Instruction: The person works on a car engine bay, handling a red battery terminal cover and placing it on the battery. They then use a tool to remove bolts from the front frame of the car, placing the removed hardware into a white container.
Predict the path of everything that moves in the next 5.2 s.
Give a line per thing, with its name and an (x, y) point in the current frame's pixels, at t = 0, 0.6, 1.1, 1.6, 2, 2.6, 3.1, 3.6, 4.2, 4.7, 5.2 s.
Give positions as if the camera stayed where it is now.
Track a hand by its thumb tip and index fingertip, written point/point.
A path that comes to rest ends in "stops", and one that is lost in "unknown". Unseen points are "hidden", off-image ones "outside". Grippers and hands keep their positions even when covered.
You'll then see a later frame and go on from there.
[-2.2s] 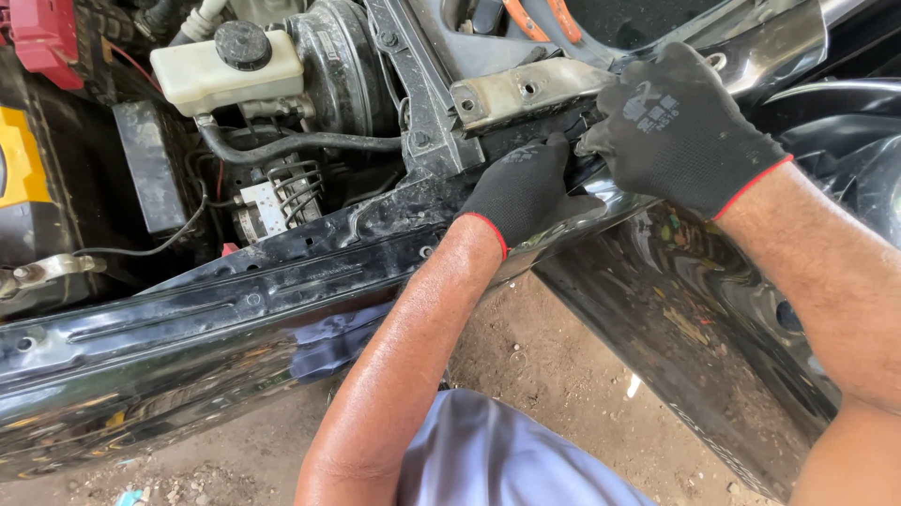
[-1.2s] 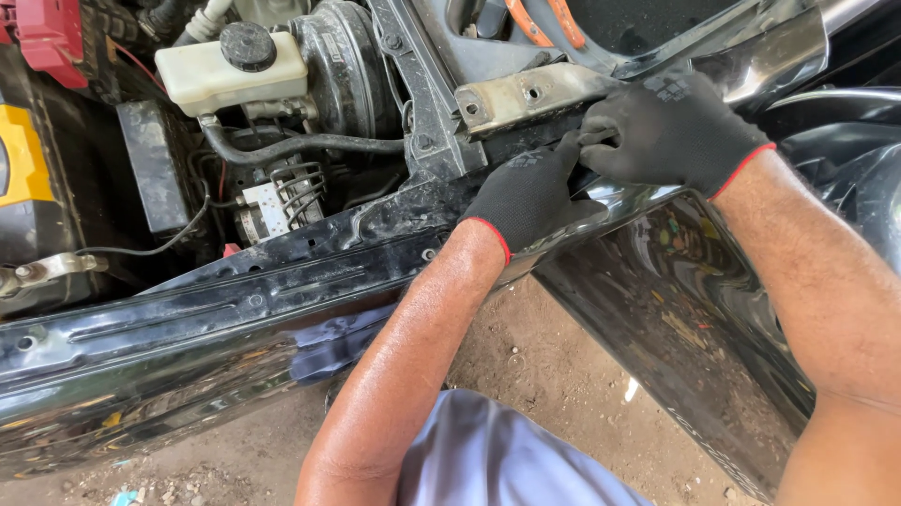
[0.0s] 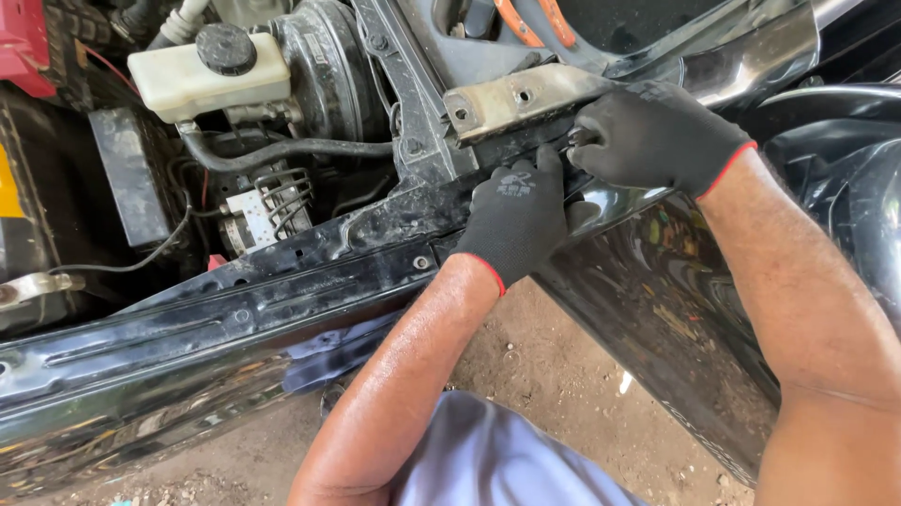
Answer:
metal combination wrench: (588, 136) (576, 140) (590, 141) (590, 141) (581, 142) (591, 143) (564, 140) (591, 111) (624, 113) (621, 115) (588, 139)
left hand: (589, 211)/(540, 148) (590, 207)/(536, 156) (596, 207)/(542, 172) (601, 207)/(549, 170) (605, 203)/(548, 177) (603, 204)/(542, 175) (574, 214)/(514, 165) (566, 213)/(547, 157) stops
right hand: (577, 160)/(598, 145) (561, 152)/(583, 135) (580, 153)/(587, 136) (582, 155)/(603, 145) (581, 152)/(603, 145) (585, 149)/(591, 136) (564, 142)/(585, 134) (595, 129)/(605, 118) (593, 147)/(593, 149) (576, 145)/(587, 149) (596, 139)/(594, 140)

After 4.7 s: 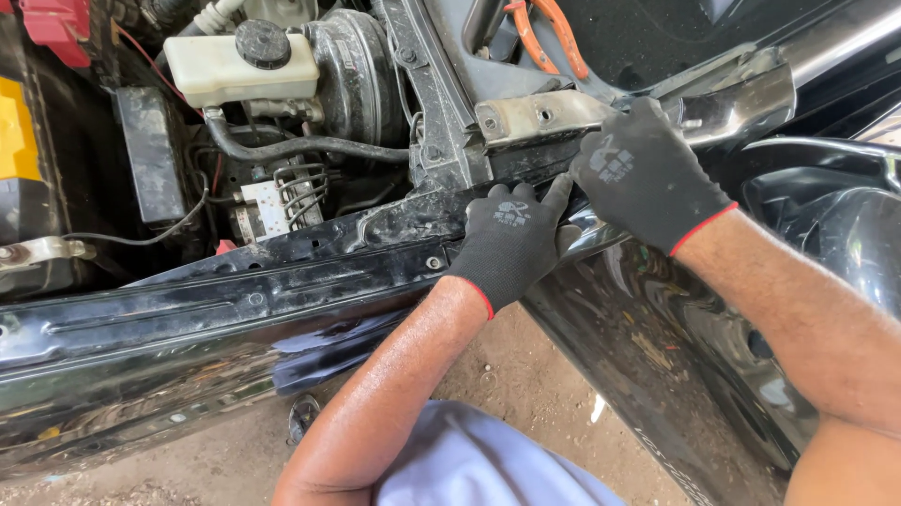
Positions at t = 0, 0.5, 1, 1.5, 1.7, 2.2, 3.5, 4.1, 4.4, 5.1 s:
metal combination wrench: (636, 146) (597, 167) (646, 149) (639, 143) (646, 146) (598, 171) (592, 171) (592, 175) (583, 178) (595, 181)
left hand: (573, 230)/(564, 176) (576, 233)/(559, 178) (575, 231)/(562, 178) (574, 232)/(565, 177) (579, 232)/(566, 177) (579, 232)/(563, 178) (577, 233)/(561, 174) (580, 234)/(562, 175) (582, 234)/(548, 173) (460, 319)/(390, 244)
right hand: (593, 170)/(603, 175) (605, 168)/(602, 168) (606, 176)/(609, 177) (605, 173)/(608, 175) (606, 171)/(616, 176) (614, 169)/(619, 177) (577, 190)/(602, 179) (593, 188)/(593, 162) (584, 176)/(596, 169) (593, 181)/(606, 176)

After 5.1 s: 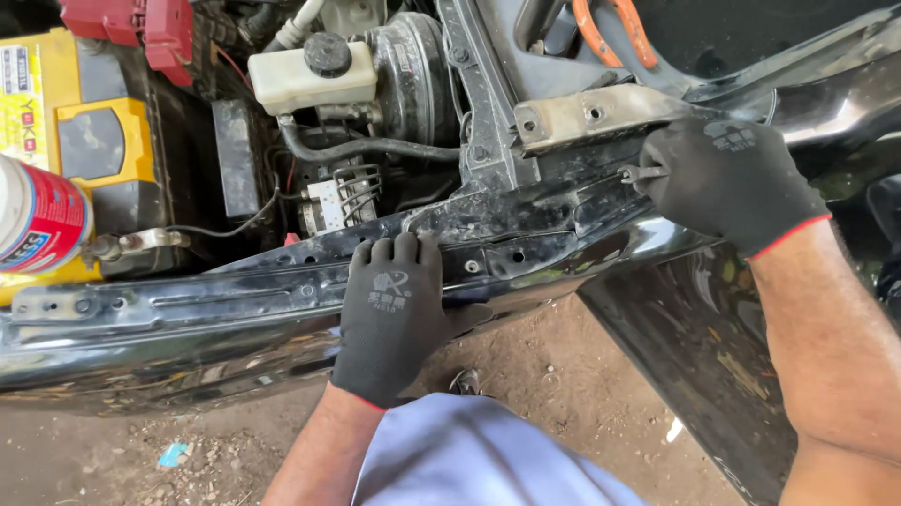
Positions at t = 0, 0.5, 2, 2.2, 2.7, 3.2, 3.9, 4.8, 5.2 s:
small silver fender bolt: (626, 174) (624, 174) (636, 171) (629, 174) (638, 165) (631, 175) (645, 177) (634, 178) (629, 179)
left hand: (486, 310)/(422, 232) (494, 297)/(424, 235) (684, 243)/(650, 192) (678, 239)/(640, 203) (681, 246)/(651, 196) (683, 246)/(654, 183) (679, 242)/(648, 194) (674, 238)/(640, 199) (668, 234)/(634, 199)
right hand: (649, 173)/(666, 167) (646, 174)/(664, 167) (684, 171)/(678, 168) (673, 167)/(669, 157) (655, 187)/(671, 166) (655, 178)/(670, 169) (673, 178)/(676, 180) (662, 178)/(662, 171) (655, 177)/(668, 169)

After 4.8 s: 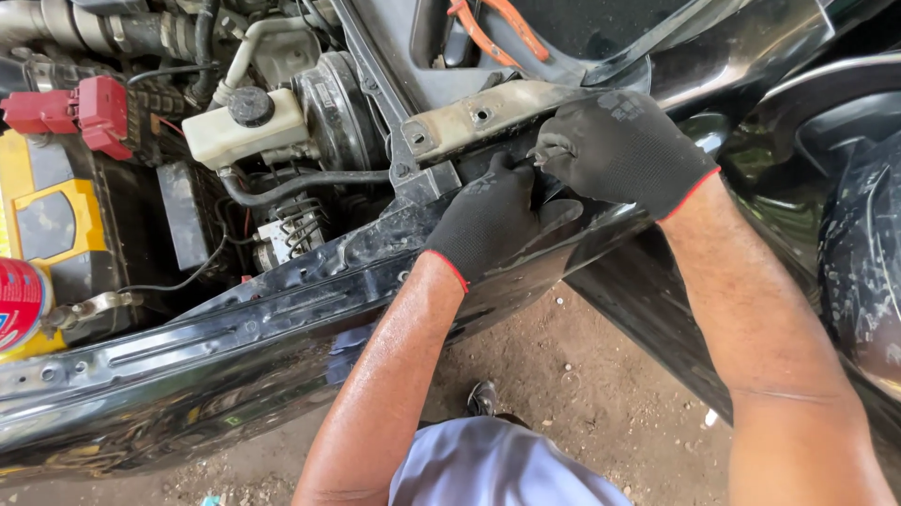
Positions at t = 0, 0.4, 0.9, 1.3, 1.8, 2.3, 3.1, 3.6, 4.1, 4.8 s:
metal combination wrench: (550, 153) (545, 157) (542, 162) (558, 128) (546, 160) (549, 158) (551, 162) (545, 166) (546, 166) (528, 216)
small silver fender bolt: (532, 163) (529, 164) (528, 165) (552, 167) (528, 163) (529, 165) (531, 169) (526, 170) hidden hidden
left hand: (575, 211)/(548, 181) (572, 208)/(544, 182) (573, 212)/(549, 184) (576, 212)/(537, 190) (566, 208)/(541, 193) (572, 214)/(552, 183) (575, 212)/(546, 194) (570, 217)/(554, 193) (578, 225)/(547, 190) (47, 397)/outside
right hand: (547, 158)/(548, 151) (551, 158)/(563, 148) (541, 164)/(558, 152) (541, 147)/(569, 146) (552, 160)/(561, 143) (546, 166)/(561, 161) (553, 163)/(568, 154) (540, 166)/(562, 158) (541, 178)/(560, 168) (504, 177)/(507, 172)

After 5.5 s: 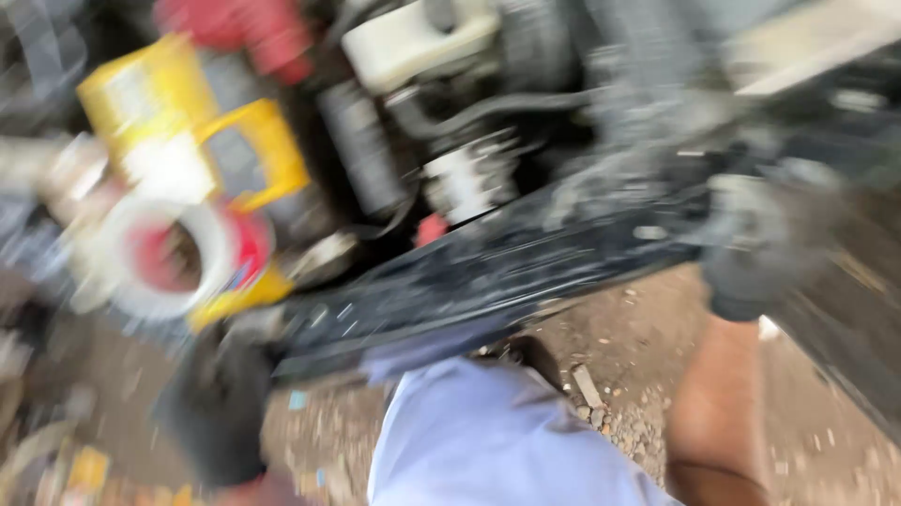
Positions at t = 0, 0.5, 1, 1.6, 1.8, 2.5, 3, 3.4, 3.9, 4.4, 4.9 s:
metal combination wrench: hidden hidden hidden (436, 355) (433, 363) (438, 371) (445, 374) (343, 362) (246, 225) (250, 254) (254, 285)
white and red plastic tub of bolts: (183, 256) (183, 256) (183, 256) (183, 256) (183, 256) (183, 256) (183, 256) (183, 256) (183, 256) (196, 251) (205, 255)
glossy black car fender panel: (507, 288) (497, 279) (498, 315) (461, 308) (462, 313) (484, 315) (495, 318) (479, 291) (454, 296) stops
left hand: (246, 325)/(251, 316) (260, 343)/(243, 324) (276, 345)/(261, 317) (258, 363)/(266, 312) (253, 366)/(271, 321) (271, 372)/(281, 316) (282, 370)/(292, 318) (284, 364)/(297, 312) (255, 369)/(273, 308) (226, 303)/(158, 196) (230, 298)/(172, 198)

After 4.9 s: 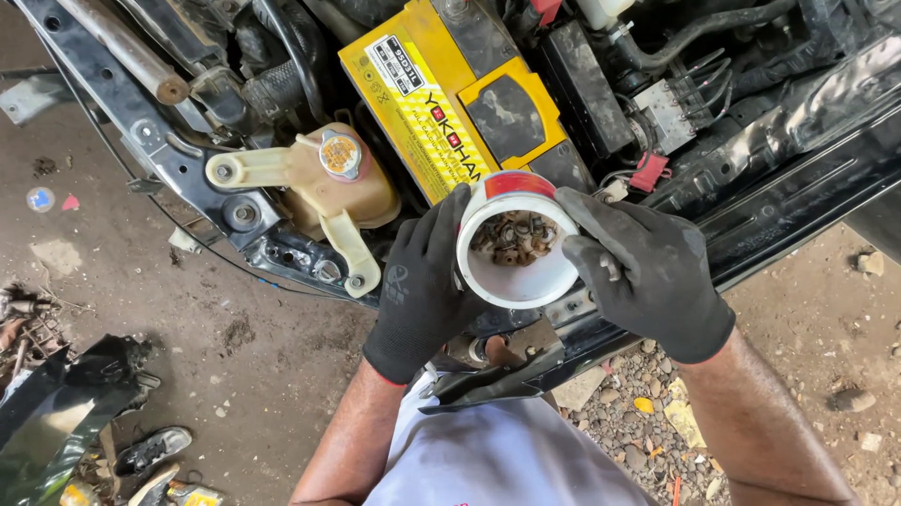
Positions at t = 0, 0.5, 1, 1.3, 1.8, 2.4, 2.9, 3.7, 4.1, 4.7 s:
metal combination wrench: (608, 264) (615, 269) (594, 277) (592, 275) (622, 262) (657, 248) (644, 230) (625, 206) (623, 197) (688, 221)
white and red plastic tub of bolts: (515, 242) (519, 242) (514, 243) (509, 241) (516, 216) (522, 202) (518, 206) (507, 200) (507, 196) (515, 200)
left hand: (495, 285)/(457, 188) (489, 283)/(460, 187) (488, 278)/(457, 185) (491, 287)/(456, 182) (503, 291)/(468, 163) (504, 278)/(485, 153) (502, 284)/(474, 147) (500, 279)/(471, 151) stops
right hand: (571, 235)/(568, 188) (574, 239)/(567, 191) (556, 250)/(564, 196) (556, 245)/(563, 192) (568, 225)/(576, 174) (528, 252)/(523, 226) (565, 266)/(563, 226) (504, 226)/(524, 213) (508, 216)/(518, 207) (526, 229)/(531, 195)

